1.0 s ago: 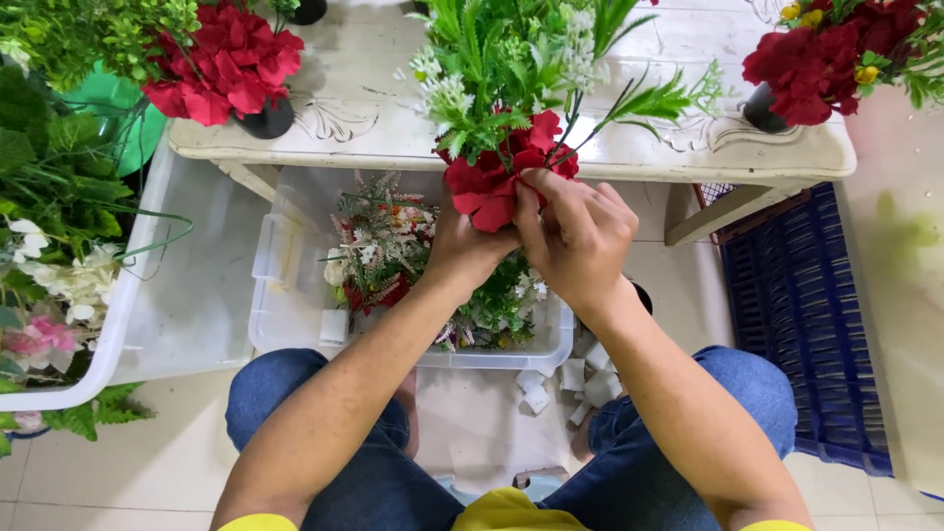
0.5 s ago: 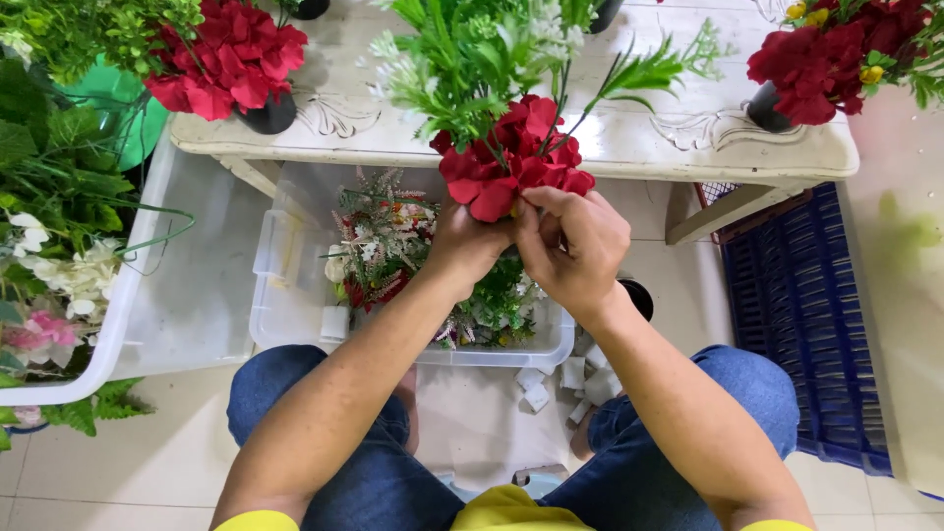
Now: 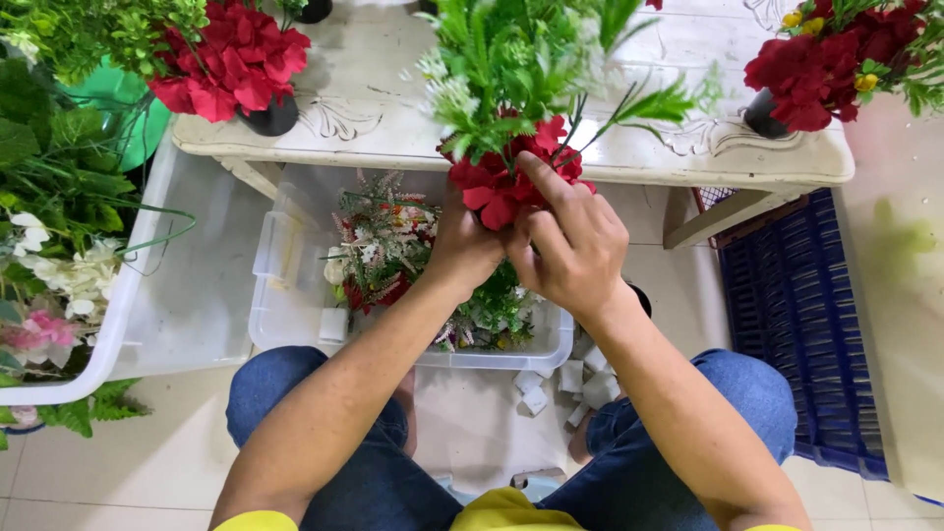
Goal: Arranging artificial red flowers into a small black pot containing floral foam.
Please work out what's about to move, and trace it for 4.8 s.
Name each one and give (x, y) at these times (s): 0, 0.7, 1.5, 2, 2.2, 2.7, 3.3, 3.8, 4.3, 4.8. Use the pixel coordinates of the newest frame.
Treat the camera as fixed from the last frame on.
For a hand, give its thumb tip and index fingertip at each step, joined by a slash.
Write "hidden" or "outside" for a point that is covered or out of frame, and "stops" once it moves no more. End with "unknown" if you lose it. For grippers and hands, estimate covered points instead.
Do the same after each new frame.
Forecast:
small black pot with red flowers and green and white sprigs: (515, 148) (509, 135) stops
left hand: (537, 212)/(521, 163) (544, 230)/(512, 175) (550, 223)/(524, 202) (551, 226)/(536, 206) (550, 235)/(537, 208) (555, 223)/(529, 201) (550, 236)/(533, 209) (547, 236)/(531, 206) (554, 233)/(537, 194) (551, 224)/(535, 192)
right hand: (525, 207)/(527, 219) (535, 217)/(527, 210) (552, 208)/(585, 185) (550, 201)/(558, 163) (547, 186)/(553, 174) (547, 215)/(554, 229) (559, 216)/(590, 186) (542, 226)/(547, 199) (550, 217)/(559, 161) (556, 219)/(577, 182)

